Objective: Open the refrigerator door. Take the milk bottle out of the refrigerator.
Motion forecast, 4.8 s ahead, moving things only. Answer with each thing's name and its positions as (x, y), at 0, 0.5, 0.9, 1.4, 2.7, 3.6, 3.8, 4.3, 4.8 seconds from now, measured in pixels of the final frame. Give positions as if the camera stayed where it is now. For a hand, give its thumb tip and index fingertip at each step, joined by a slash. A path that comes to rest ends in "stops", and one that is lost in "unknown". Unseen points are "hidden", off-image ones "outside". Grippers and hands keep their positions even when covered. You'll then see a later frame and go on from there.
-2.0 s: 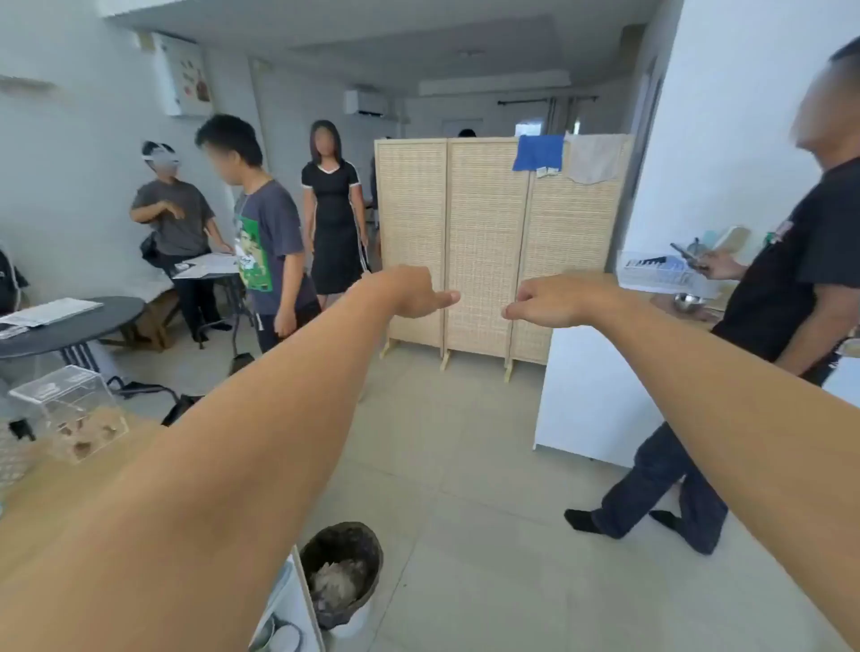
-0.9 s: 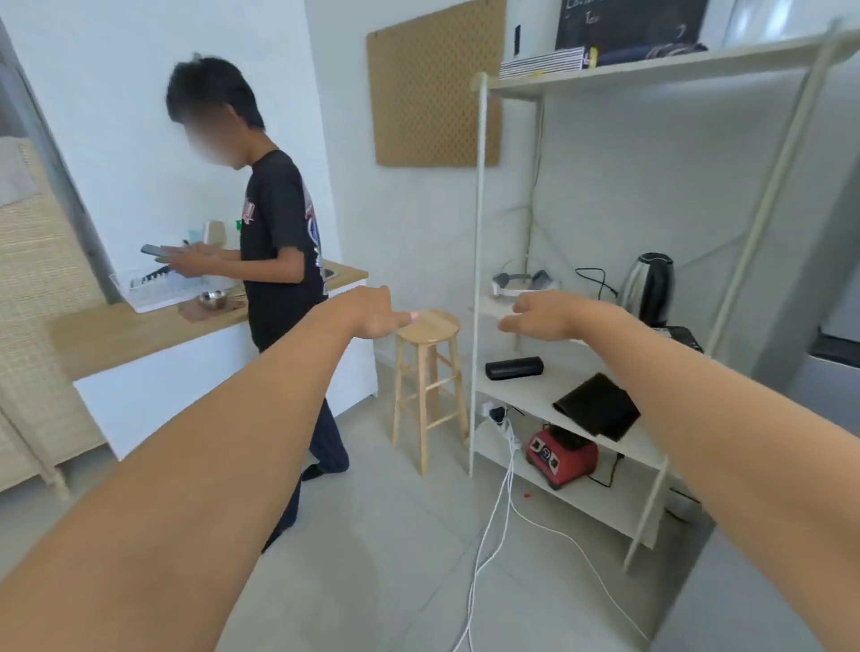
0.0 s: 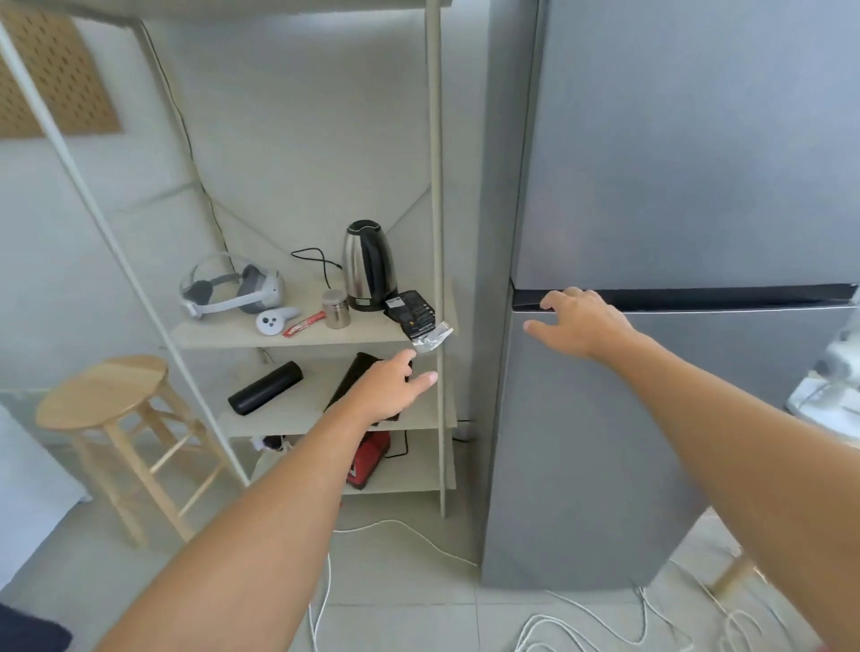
grey lower refrigerator door: (625, 444) (625, 444) (614, 424) (612, 429) (826, 584) outside outside stops
left hand: (435, 372)/(413, 352) (514, 363)/(482, 340) (527, 363)/(506, 348) (525, 364)/(506, 352) outside (742, 646)/(740, 602) (706, 628)/(708, 581) (678, 617)/(686, 576) (718, 642)/(734, 599)
right hand: (527, 320)/(544, 303) (532, 311)/(555, 303) (530, 315)/(555, 310) (532, 316)/(556, 313) outside outside outside (738, 651)/outside outside

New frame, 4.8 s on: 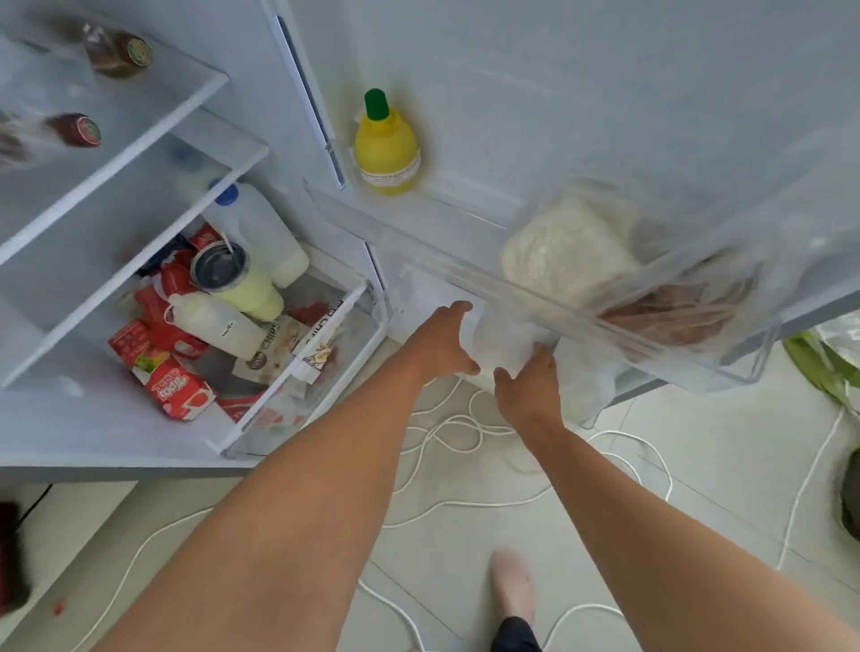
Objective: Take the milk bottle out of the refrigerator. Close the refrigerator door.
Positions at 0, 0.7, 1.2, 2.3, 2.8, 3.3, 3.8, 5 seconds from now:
grey lower refrigerator door: (591, 148) (591, 148) (591, 148) (591, 148) (640, 151) (628, 176) (219, 474) outside
plastic milk bottle: (503, 345) (489, 352) (292, 486) hidden hidden hidden hidden hidden
white bottle cap: hidden (493, 333) (247, 365) hidden hidden hidden hidden hidden
left hand: (477, 372)/(465, 305) (486, 401)/(462, 311) (325, 521)/(233, 405) unknown
right hand: (502, 370)/(537, 345) (514, 369)/(522, 350) (296, 449)/(340, 448) unknown

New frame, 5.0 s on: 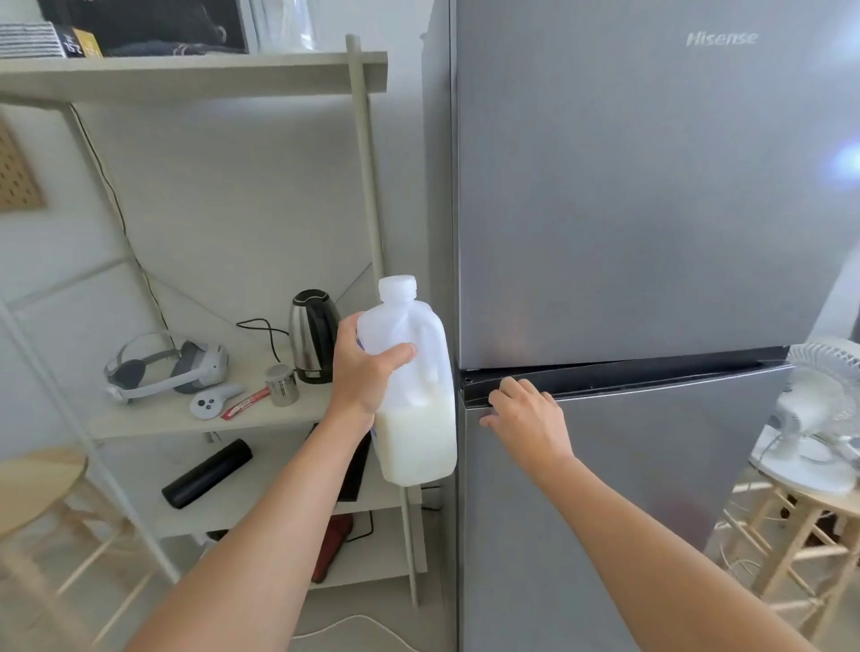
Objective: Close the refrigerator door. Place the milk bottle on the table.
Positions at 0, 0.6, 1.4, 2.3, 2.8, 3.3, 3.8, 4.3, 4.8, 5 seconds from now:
grey lower refrigerator door: (611, 524) (609, 500) (575, 525) hidden hidden hidden hidden hidden hidden hidden
plastic milk bottle: (410, 386) (410, 385) (332, 397) outside hidden hidden hidden hidden hidden hidden
white bottle cap: (398, 286) (398, 292) (316, 290) outside hidden hidden hidden hidden hidden hidden
left hand: (415, 351)/(383, 320) (416, 352)/(386, 325) (334, 356)/(309, 327) outside unknown
right hand: (496, 438)/(508, 430) (491, 429)/(501, 417) (363, 340)/(359, 366) outside unknown

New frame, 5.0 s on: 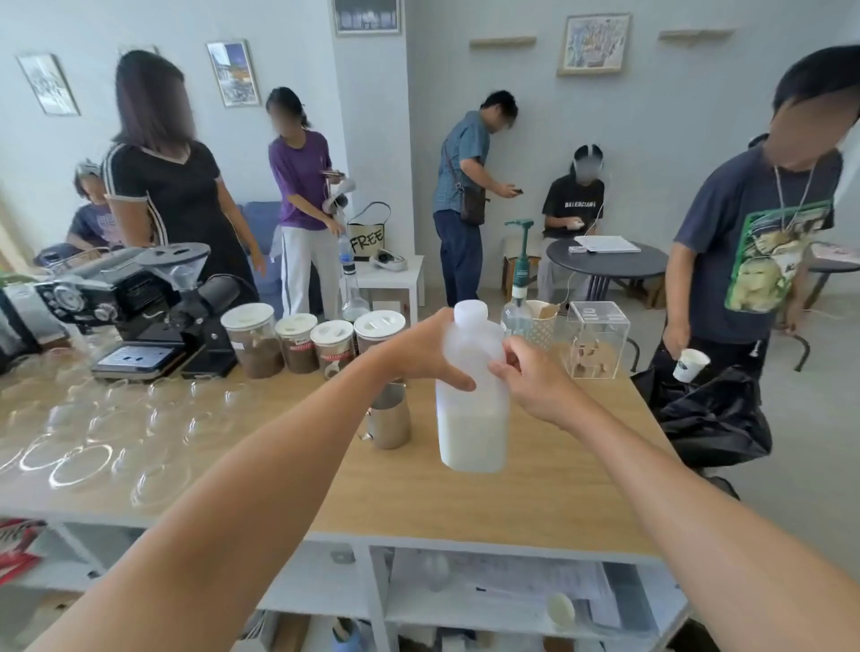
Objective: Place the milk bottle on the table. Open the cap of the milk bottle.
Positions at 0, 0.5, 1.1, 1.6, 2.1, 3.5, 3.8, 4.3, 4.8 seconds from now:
plastic milk bottle: (472, 393) (451, 379) (459, 376) (458, 377) (455, 380) (456, 379) (456, 378) (457, 378) (450, 371)
white bottle cap: (470, 312) (451, 326) (456, 335) (456, 321) (452, 326) (502, 345) (491, 442) (484, 492) (482, 492)
left hand: (472, 384)/(464, 325) (453, 380)/(445, 329) (462, 381)/(446, 343) (460, 383)/(451, 340) (457, 384)/(453, 340) (458, 380)/(452, 334) (456, 381)/(450, 340) (458, 383)/(450, 339) (356, 353)/(359, 358)
right hand: (490, 359)/(496, 365) (465, 361)/(472, 364) (471, 367)/(480, 368) (445, 305)/(465, 319) (440, 327)/(467, 327) (488, 346)/(509, 344) (480, 449)/(496, 427) (473, 508)/(485, 467) (463, 360)/(473, 357)

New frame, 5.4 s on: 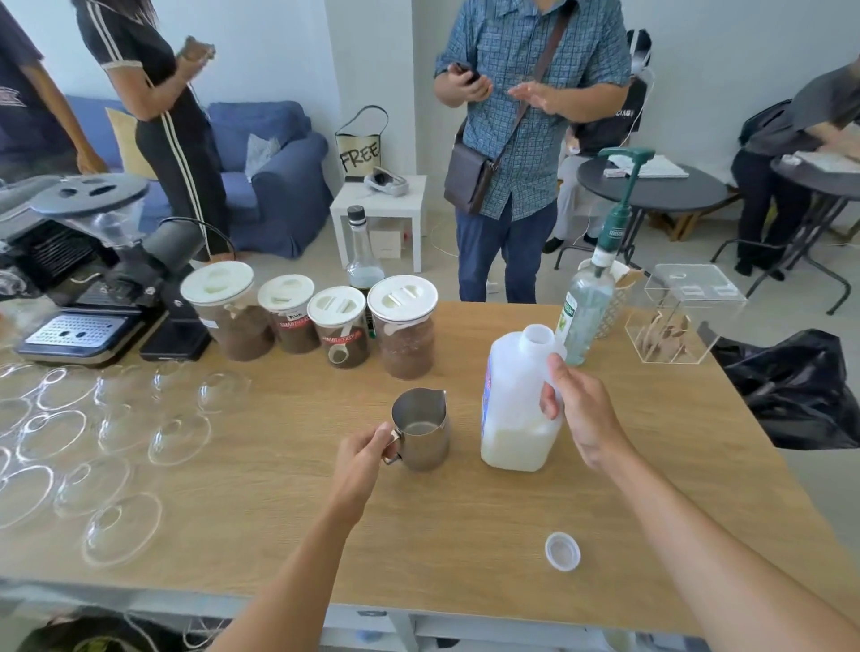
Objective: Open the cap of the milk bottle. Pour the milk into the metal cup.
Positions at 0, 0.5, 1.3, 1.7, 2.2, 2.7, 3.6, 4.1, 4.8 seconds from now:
plastic milk bottle: (521, 401) (534, 402) (541, 437) (540, 439) (543, 437) (544, 438) (542, 450) stops
right hand: (549, 356)/(549, 407) (523, 338)/(551, 379) (479, 375)/(513, 404) (470, 379)/(504, 407) (466, 381)/(501, 407) (468, 382)/(499, 405) (465, 386)/(497, 415) stops

